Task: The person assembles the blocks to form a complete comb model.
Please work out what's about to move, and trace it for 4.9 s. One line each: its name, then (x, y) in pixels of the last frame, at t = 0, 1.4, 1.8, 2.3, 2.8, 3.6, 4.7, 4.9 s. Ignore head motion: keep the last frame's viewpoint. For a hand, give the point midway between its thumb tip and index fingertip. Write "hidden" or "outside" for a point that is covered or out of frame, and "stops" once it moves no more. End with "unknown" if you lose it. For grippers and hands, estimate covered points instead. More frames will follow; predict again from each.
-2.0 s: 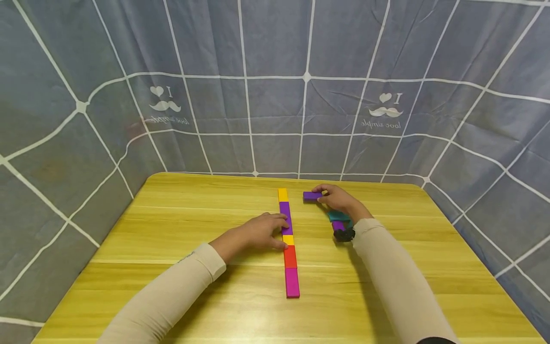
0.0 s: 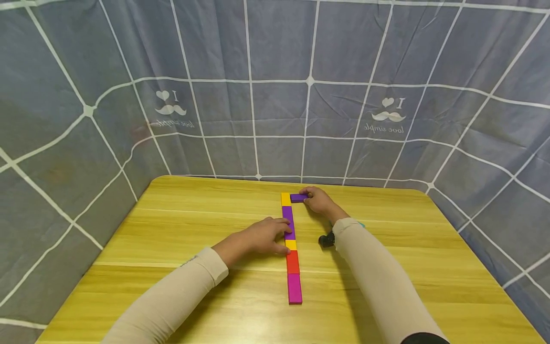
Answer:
right hand: (300, 197) (298, 196) (299, 197) (303, 194) (320, 191) (341, 211) (341, 221) (341, 220)

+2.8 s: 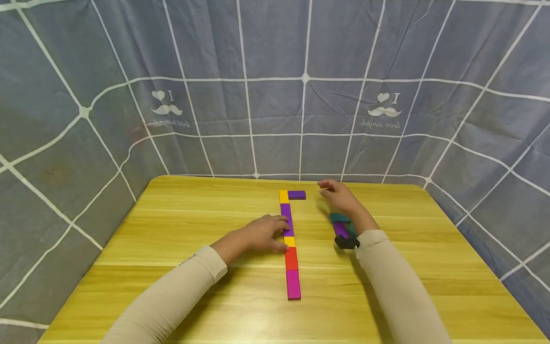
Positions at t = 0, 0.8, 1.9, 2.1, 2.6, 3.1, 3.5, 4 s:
teal block: (339, 218) (339, 218) (339, 217) (339, 217) (339, 212) (334, 208) (326, 206) (317, 204)
right hand: (317, 188) (339, 208) (339, 217) (339, 217) (340, 212) (334, 207) (326, 204) (317, 203)

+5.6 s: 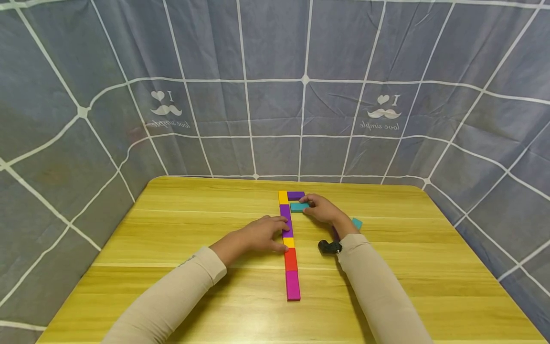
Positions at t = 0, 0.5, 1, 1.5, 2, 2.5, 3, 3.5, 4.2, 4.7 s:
right hand: (300, 206) (303, 206) (302, 205) (301, 205) (301, 205) (301, 205) (310, 201) (331, 204) (352, 217) (351, 221)

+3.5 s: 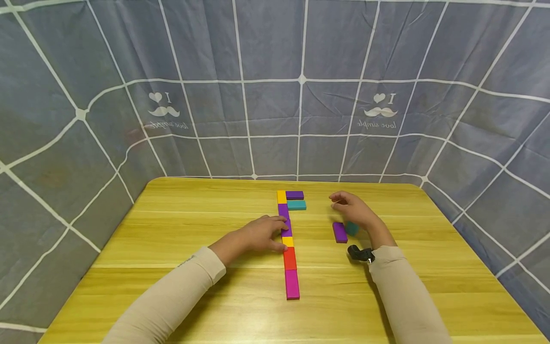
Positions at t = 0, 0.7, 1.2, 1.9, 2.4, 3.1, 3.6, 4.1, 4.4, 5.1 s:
teal block: (352, 228) (352, 228) (352, 227) (357, 231) (356, 228) (356, 228) (356, 224) (355, 220) (353, 218) (340, 215)
right hand: (329, 202) (350, 215) (350, 219) (355, 228) (356, 227) (355, 227) (356, 224) (355, 221) (352, 219) (342, 214)

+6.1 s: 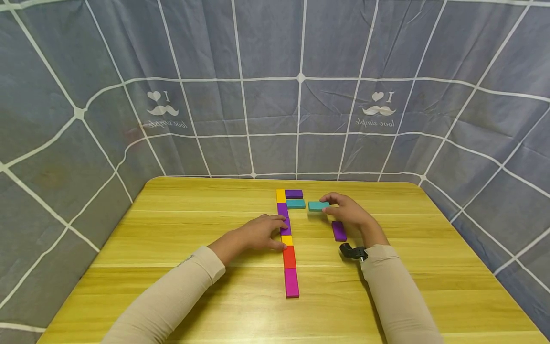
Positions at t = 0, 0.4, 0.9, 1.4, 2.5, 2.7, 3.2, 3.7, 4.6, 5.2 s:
teal block: (319, 206) (310, 206) (302, 208) (298, 212) stops
right hand: (319, 207) (311, 207) (302, 209) (298, 212) (299, 214) (300, 215) (300, 215) (300, 215) (301, 214) (322, 212)

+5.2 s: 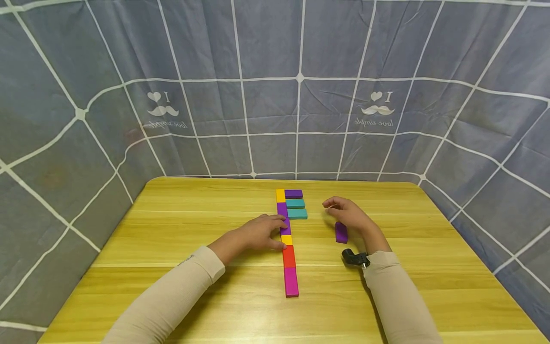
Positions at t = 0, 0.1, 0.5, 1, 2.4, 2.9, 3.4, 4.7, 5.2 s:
purple block: (341, 233) (341, 233) (341, 233) (342, 233) (334, 234) (332, 233) (332, 231) (322, 232) (322, 232)
right hand: (323, 209) (326, 212) (331, 219) (337, 225) (335, 232) (334, 232) (333, 232) (324, 231) (323, 234)

